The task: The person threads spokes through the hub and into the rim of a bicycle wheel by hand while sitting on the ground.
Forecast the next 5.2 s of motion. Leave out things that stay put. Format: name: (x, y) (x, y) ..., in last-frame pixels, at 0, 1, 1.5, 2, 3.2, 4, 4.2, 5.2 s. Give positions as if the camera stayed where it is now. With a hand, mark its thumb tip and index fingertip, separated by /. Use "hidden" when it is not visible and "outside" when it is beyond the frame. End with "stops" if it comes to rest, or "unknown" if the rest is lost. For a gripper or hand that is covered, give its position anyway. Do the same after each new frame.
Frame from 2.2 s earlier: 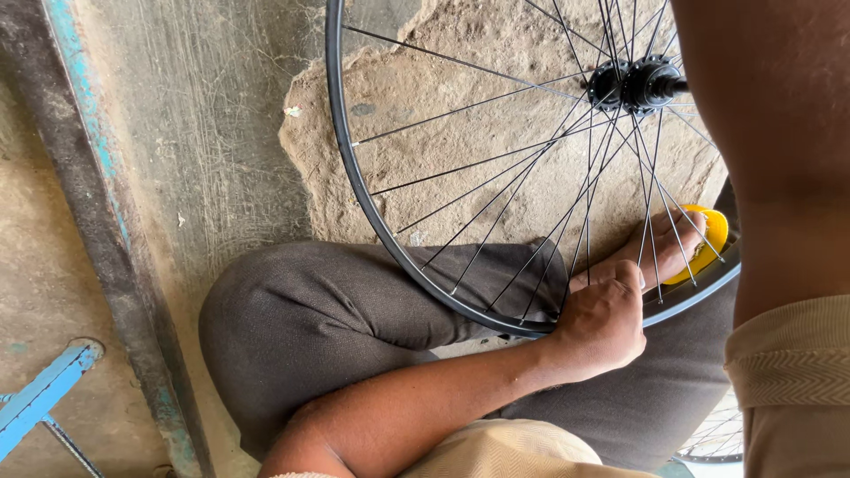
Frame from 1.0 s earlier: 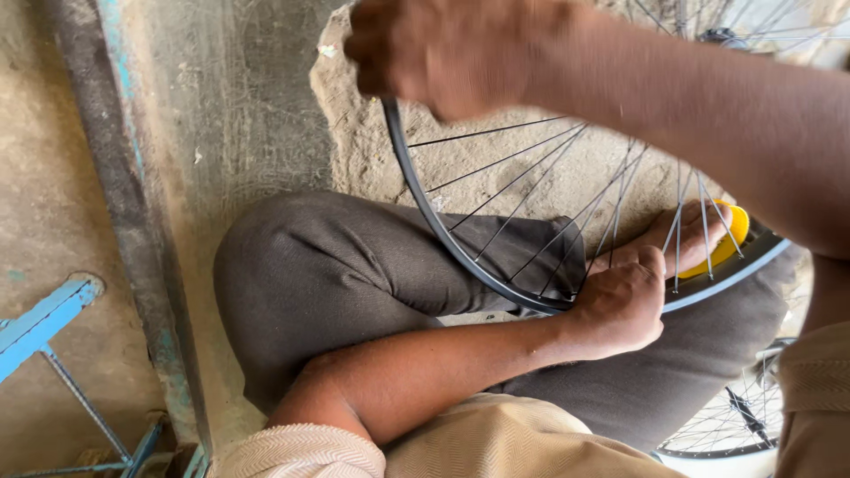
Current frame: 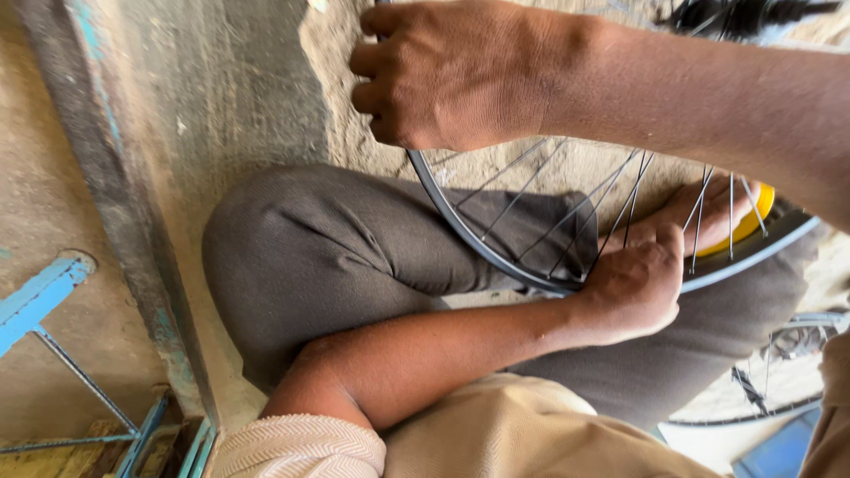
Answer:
black spoked bicycle wheel: (651, 27) (626, 86) (610, 84) (604, 86) (643, 222) (652, 216) (661, 212) (778, 372)
left hand: (663, 282)/(659, 250) (663, 282)/(657, 236) (655, 280)/(650, 245) (653, 276)/(651, 248) (510, 266)/(533, 259) (517, 262)/(534, 260) (515, 261)/(539, 262) (814, 431)/(729, 391)
right hand: (439, 114)/(436, 93) (472, 220)/(473, 204) (475, 200)/(459, 190) (462, 207)/(455, 187) (646, 317)/(691, 294) (657, 320)/(686, 298) (655, 318)/(682, 298) unknown

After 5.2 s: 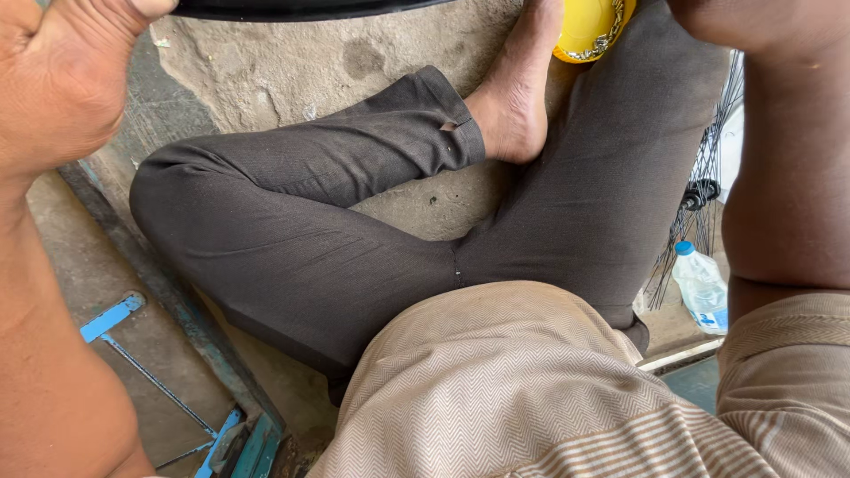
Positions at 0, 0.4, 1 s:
black spoked bicycle wheel: (305, 8) (266, 10) (426, 21)
left hand: outside/(178, 25) (142, 11)/(146, 54) (177, 48)/(155, 69)

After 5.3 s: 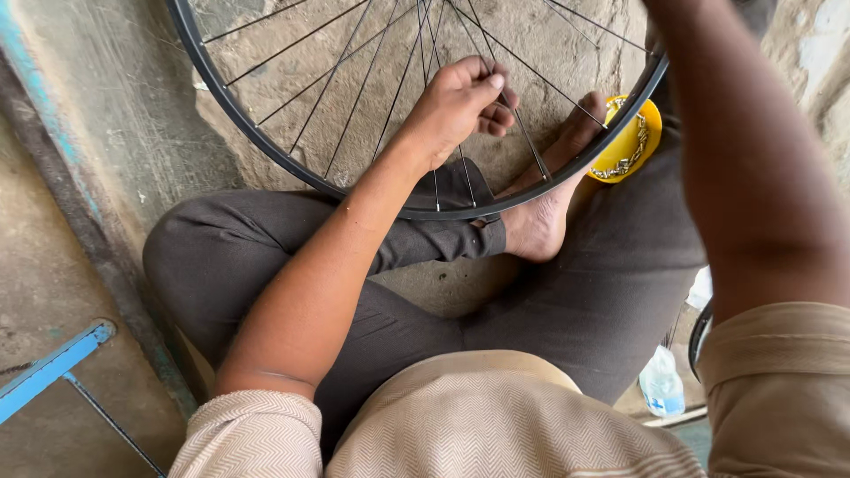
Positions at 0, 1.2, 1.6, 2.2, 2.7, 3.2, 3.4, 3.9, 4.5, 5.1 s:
black spoked bicycle wheel: (418, 53) (405, 83) (397, 101) (407, 103) (404, 104) (406, 96) (405, 82) (408, 65) stops
left hand: (500, 77)/(508, 84) (549, 145)/(543, 138) (549, 141)/(543, 134) (548, 141)/(542, 132) (549, 146)/(542, 135) (554, 151)/(541, 133) (558, 153)/(538, 132) (560, 157)/(538, 139) (565, 158)/(542, 134) (566, 150)/(542, 131)
right hand: outside (606, 158)/(606, 140) (607, 140)/(614, 129) (566, 191)/(573, 184) (563, 185)/(579, 186) (563, 177)/(583, 177) (562, 180)/(581, 176) (623, 141)/(628, 131) (608, 129)/(616, 127) (618, 124)/(624, 121)

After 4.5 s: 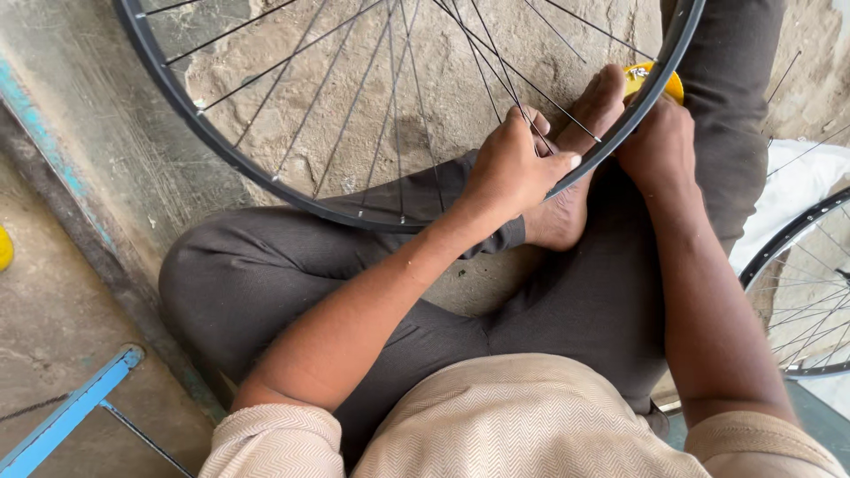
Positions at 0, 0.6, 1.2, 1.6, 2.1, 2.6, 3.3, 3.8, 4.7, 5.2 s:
black spoked bicycle wheel: (392, 66) (393, 69) (401, 81) (415, 96) (406, 94) (409, 95) (413, 71) (415, 65) (426, 23) outside
left hand: (568, 159)/(541, 133) (568, 149)/(541, 129) (524, 177)/(508, 187) (559, 153)/(554, 155) (558, 152)/(550, 156) (560, 156)/(551, 160) (556, 169)/(543, 142) (561, 167)/(542, 139) (559, 170)/(537, 140) (542, 164)/(526, 131)
right hand: (613, 114)/(622, 110) (624, 108)/(630, 104) (645, 171)/(641, 158) (567, 204)/(567, 197) (560, 190)/(566, 193) (559, 191)/(568, 192) (557, 194)/(570, 191) (558, 193)/(569, 190) (553, 198)/(565, 194) (553, 194)/(560, 191)

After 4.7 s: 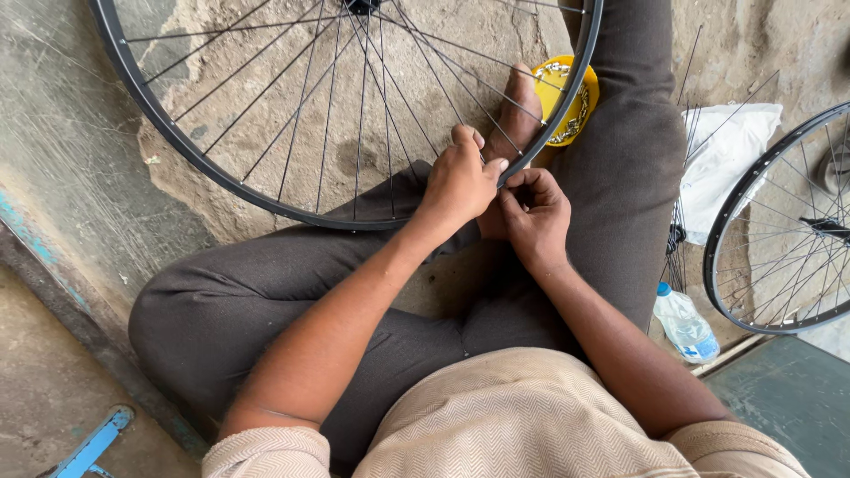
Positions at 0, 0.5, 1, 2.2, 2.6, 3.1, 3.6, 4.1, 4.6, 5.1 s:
black spoked bicycle wheel: (352, 60) outside outside outside (367, 6) (361, 5) outside (376, 108) (345, 115) (333, 112)
left hand: (500, 164)/(476, 142) (486, 163)/(466, 136) (485, 164)/(461, 140) outside/(628, 476) outside outside outside (518, 188)/(510, 183) (495, 177)/(481, 182) (444, 211)/(450, 208)
right hand: (501, 190)/(509, 184) (498, 186)/(503, 182) (492, 190)/(498, 184) (499, 196)/(507, 191) (508, 207)/(517, 202) (506, 208)/(513, 202) (525, 197)/(534, 192) (517, 199)/(530, 190) (499, 206)/(516, 192) (534, 170)/(531, 128)

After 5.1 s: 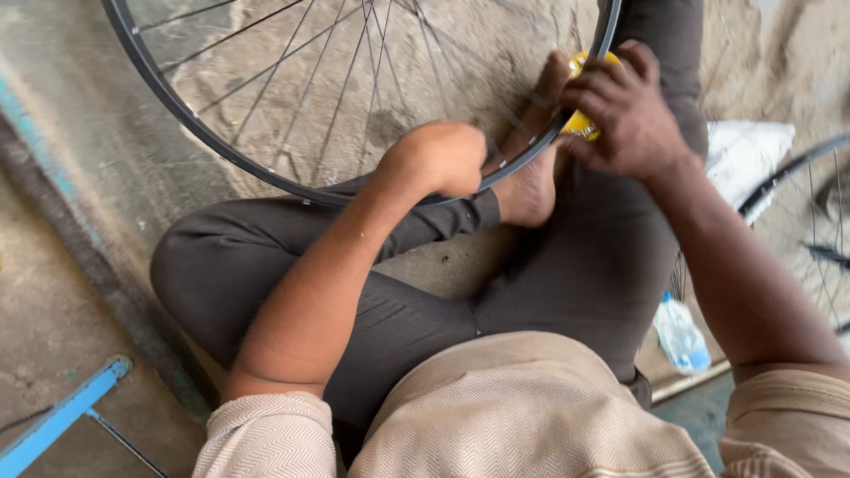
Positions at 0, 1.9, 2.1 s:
black spoked bicycle wheel: (365, 60) (378, 97) (372, 102)
left hand: (463, 173)/(468, 172) (378, 30)/(387, 36) (380, 23)/(391, 41)
right hand: (555, 140)/(557, 97) (398, 0)/(404, 14) (432, 34)/(437, 57)

